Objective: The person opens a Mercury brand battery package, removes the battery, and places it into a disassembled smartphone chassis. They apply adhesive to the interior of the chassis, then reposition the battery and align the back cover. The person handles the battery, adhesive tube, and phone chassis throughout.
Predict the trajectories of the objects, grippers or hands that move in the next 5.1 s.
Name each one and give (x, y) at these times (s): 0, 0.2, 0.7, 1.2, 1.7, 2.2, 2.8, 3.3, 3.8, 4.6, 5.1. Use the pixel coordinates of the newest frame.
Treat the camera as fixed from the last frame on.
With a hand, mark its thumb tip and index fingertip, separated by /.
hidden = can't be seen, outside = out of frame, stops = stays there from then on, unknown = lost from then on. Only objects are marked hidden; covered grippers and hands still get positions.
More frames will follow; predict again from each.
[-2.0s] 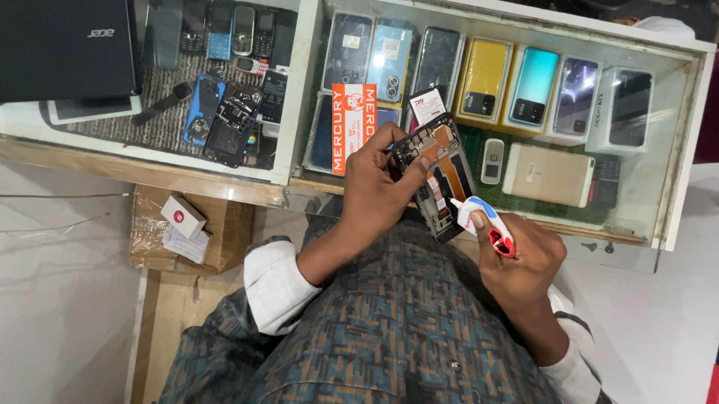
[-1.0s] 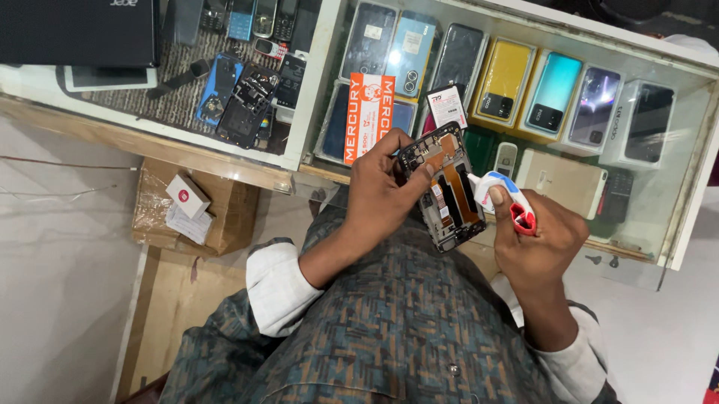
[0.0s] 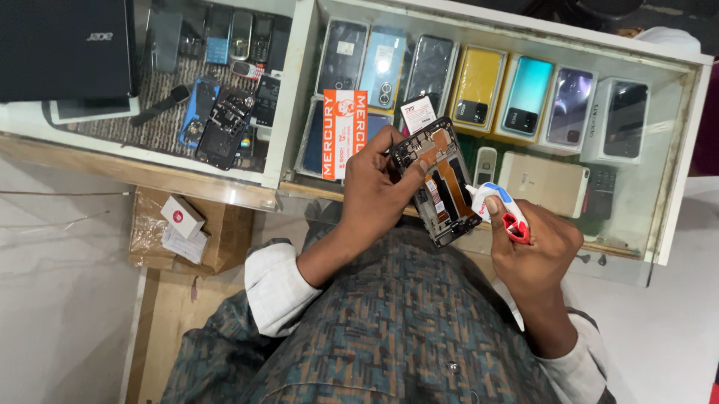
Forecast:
open smartphone chassis: (436, 182) (444, 177) (443, 179) (434, 189) (371, 181) (336, 176) (316, 165) (292, 157) (261, 140) (244, 122) (244, 126)
red and white adhesive tube: (501, 210) (504, 208) (505, 217) (493, 226) (507, 186) (500, 171) stops
white-labelled phone battery: (420, 118) (420, 118) (420, 118) (420, 118) (420, 118) (420, 118) (420, 118) (420, 118) (425, 107) (339, 167) (339, 164)
left hand: (425, 160)/(413, 160) (433, 155)/(419, 153) (432, 158)/(418, 158) (421, 170)/(407, 170) (350, 156)/(339, 160) (304, 154)/(301, 154) (290, 144)/(284, 147) (264, 135)/(261, 133) (235, 116)/(228, 119) (231, 98)/(223, 104) (232, 107)/(222, 112)
right hand: (489, 198)/(501, 206) (496, 195)/(509, 202) (497, 205)/(510, 210) (490, 225)/(502, 229) (492, 163)/(499, 163) (559, 242)/(521, 205) (478, 164)/(470, 168) (412, 105)/(428, 93) (373, 90)/(398, 71) (258, 167)/(258, 118) (257, 170)/(252, 117)

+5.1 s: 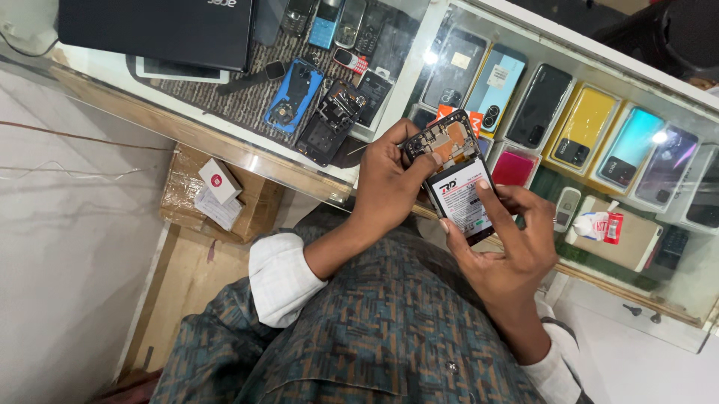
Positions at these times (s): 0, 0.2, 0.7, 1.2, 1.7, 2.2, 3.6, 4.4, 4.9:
open smartphone chassis: (453, 180) (453, 181) (459, 197) (460, 214) (463, 220) (481, 235) (519, 277) (540, 276) (543, 285)
white-labelled phone battery: (465, 200) (464, 200) (466, 207) (467, 224) (467, 231) (476, 245) (488, 292) hidden hidden
left hand: (440, 155)/(427, 158) (441, 156)/(428, 162) (449, 170)/(438, 173) (446, 181)/(443, 179) (452, 195)/(455, 179) (473, 244)/(479, 210) (499, 292)/(521, 253) (513, 291)/(547, 258) (507, 297)/(549, 267)
right hand: (449, 223)/(481, 181) (447, 223)/(477, 184) (446, 235)/(476, 197) (474, 249)/(473, 223) (470, 255)/(472, 229) (478, 271)/(482, 249) (546, 288)/(550, 276) (555, 285)/(560, 271) (554, 289)/(562, 271)

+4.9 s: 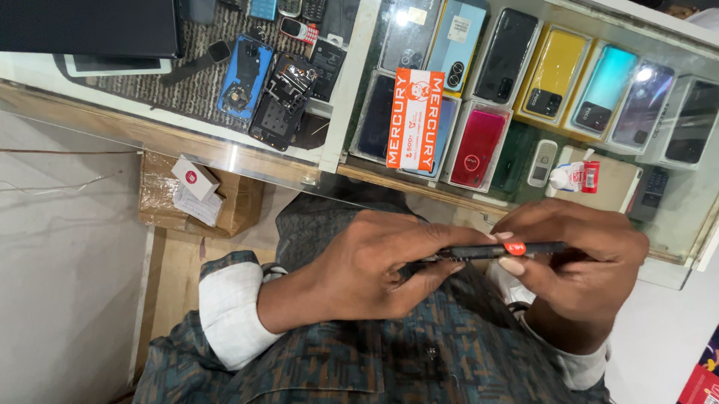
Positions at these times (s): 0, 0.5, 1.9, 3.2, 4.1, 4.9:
open smartphone chassis: (490, 251) (496, 272) (444, 223) (441, 195) (514, 218) (538, 255)
white-labelled phone battery: hidden hidden (439, 242) (442, 209) (512, 236) (537, 272)
left hand: (453, 269)/(486, 235) (448, 284)/(481, 253) (430, 225)/(439, 189) (418, 163)/(438, 155) (498, 191)/(511, 177) (547, 233)/(553, 217)
right hand: (505, 253)/(512, 233) (509, 270)/(514, 249) (457, 235)/(458, 215) (450, 210)/(448, 200) (520, 240)/(521, 231) (537, 274)/(536, 270)

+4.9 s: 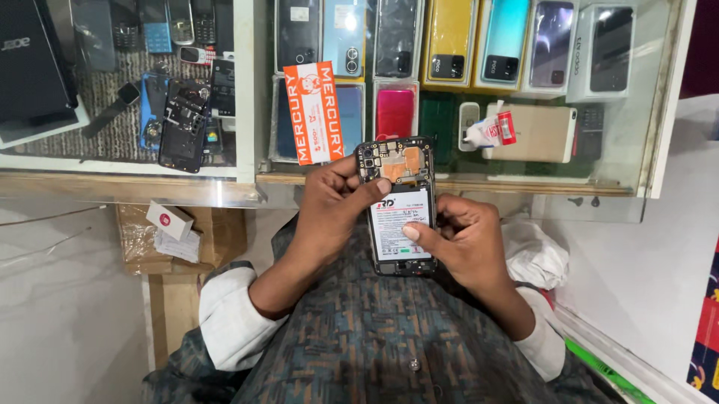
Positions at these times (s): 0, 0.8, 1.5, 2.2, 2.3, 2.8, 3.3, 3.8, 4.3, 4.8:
open smartphone chassis: (399, 206) (342, 169) (361, 231) (356, 196) (354, 195) (314, 181) (293, 161) (357, 166) (378, 212) (420, 188)
white-labelled phone battery: (401, 224) (351, 184) (372, 229) (356, 195) (354, 195) (314, 179) (294, 158) (358, 158) (382, 212) (428, 182)
left hand: (388, 182)/(397, 165) (345, 182)/(346, 173) (348, 228)/(358, 227) (349, 199)/(357, 191) (350, 191)/(358, 188) (310, 174)/(319, 169) (284, 149)/(296, 131) (350, 148)/(365, 114) (385, 201)/(413, 192) (440, 175)/(451, 170)
right hand: (408, 227)/(413, 224) (361, 195)/(361, 178) (390, 230)/(392, 214) (383, 190)/(383, 181) (384, 188)/(385, 180) (378, 153)/(374, 153) (359, 130)/(365, 127) (387, 136)/(373, 121) (509, 82)/(484, 104) (511, 81)/(470, 66)

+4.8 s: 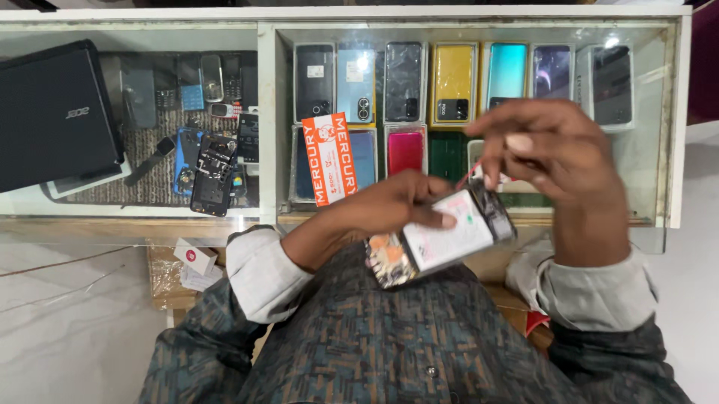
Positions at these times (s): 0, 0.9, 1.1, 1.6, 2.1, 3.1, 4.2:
open smartphone chassis: (438, 236) (443, 182) (459, 198) (410, 218) (388, 233) (326, 286) (372, 263)
white-labelled phone battery: (446, 230) (446, 176) (457, 196) (414, 215) (389, 222) hidden (378, 248)
thin red rubber band: (467, 177) (533, 200) (512, 210) (436, 190) (404, 191) (345, 261) (390, 220)
left hand: (457, 225)/(467, 218) (445, 162)/(449, 144) (455, 203)/(451, 185) (419, 209)/(423, 201) (385, 207)/(405, 197) (322, 257)/(338, 290) (385, 230)/(401, 228)
right hand: (517, 141)/(479, 128) (638, 243)/(621, 198) (573, 208)/(508, 153) (480, 195)/(466, 181) (425, 203)/(430, 171) (368, 240)/(370, 229) (391, 292)/(378, 269)

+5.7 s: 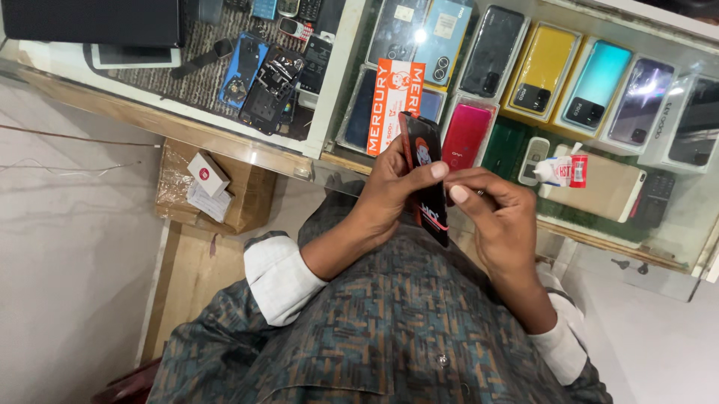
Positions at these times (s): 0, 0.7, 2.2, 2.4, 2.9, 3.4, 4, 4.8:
open smartphone chassis: (425, 180) (431, 196) (431, 197) (431, 196) (431, 192) (436, 191) (436, 191) (441, 175)
thin red rubber band: (435, 221) (437, 239) (436, 240) (436, 239) (437, 235) (440, 233) (439, 233) (441, 213)
left hand: (441, 167)/(435, 145) (448, 185)/(442, 160) (448, 184)/(442, 159) (450, 183)/(443, 158) (451, 177)/(444, 154) (454, 175)/(449, 152) (455, 174)/(448, 154) (448, 164)/(443, 142)
right hand: (455, 191)/(450, 185) (455, 209)/(457, 202) (453, 208)/(456, 204) (453, 208)/(456, 203) (454, 203)/(458, 197) (458, 200)/(462, 196) (459, 199)/(464, 194) (452, 186)/(456, 177)

